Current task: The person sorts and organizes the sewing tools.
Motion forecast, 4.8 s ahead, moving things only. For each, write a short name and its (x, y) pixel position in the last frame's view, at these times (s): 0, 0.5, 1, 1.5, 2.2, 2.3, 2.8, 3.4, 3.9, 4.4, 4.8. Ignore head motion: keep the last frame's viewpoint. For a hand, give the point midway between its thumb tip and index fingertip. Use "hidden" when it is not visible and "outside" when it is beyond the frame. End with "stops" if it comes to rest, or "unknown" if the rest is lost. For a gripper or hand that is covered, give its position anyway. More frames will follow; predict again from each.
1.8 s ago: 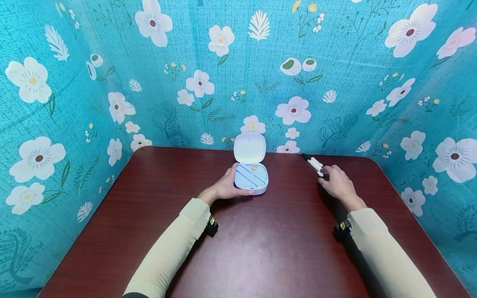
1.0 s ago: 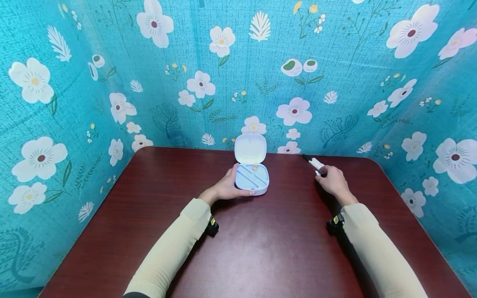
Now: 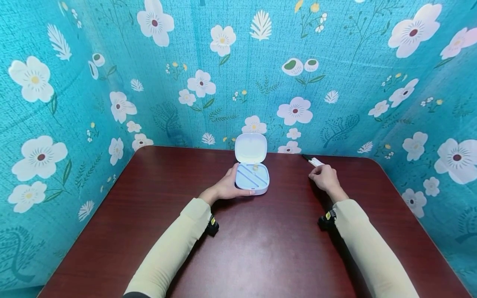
small white needle threader: (306, 177) (300, 179) (283, 177) (269, 175) hidden hidden hidden (264, 175) stops
right hand: (315, 176) (305, 178) (288, 177) (274, 174) (267, 171) (267, 170) (267, 171) (276, 171) (288, 170) (306, 166) (316, 163)

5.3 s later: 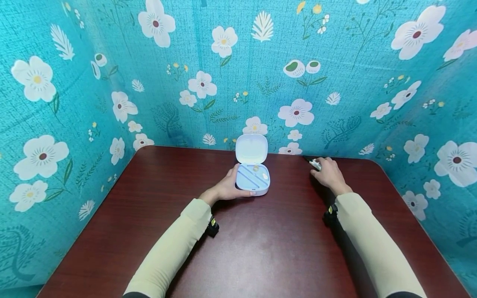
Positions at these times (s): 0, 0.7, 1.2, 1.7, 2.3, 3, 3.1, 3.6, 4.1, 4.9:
white thread snips with black cap: (315, 165) (313, 164) (310, 165) (299, 168) (285, 170) (270, 173) (268, 173) (256, 175) (252, 176) (252, 176)
right hand: (319, 166) (318, 166) (317, 166) (305, 170) (290, 171) (276, 176) (274, 177) (264, 178) (260, 179) (258, 178)

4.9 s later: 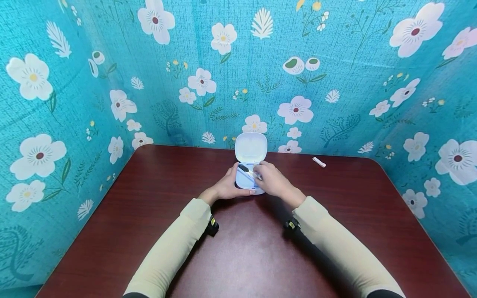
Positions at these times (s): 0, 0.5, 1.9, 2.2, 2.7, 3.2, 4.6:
small white needle tube: (319, 162) (319, 162) (319, 162) (319, 162) (318, 161) (315, 161) (283, 168)
right hand: (258, 175) (265, 176) (320, 157) (326, 159) (328, 160) (322, 161) (289, 168)

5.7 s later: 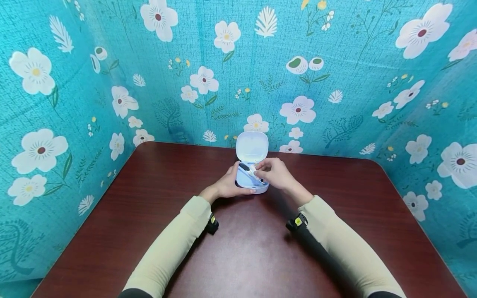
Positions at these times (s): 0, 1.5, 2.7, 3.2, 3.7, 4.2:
small white needle tube: (253, 171) (245, 178) (245, 178) (245, 178) (245, 178) hidden
left hand: (251, 175) (250, 175) (244, 148) (245, 148) (242, 151) (246, 170)
right hand: (259, 171) (252, 176) (274, 147) (273, 148) (274, 157) (272, 172)

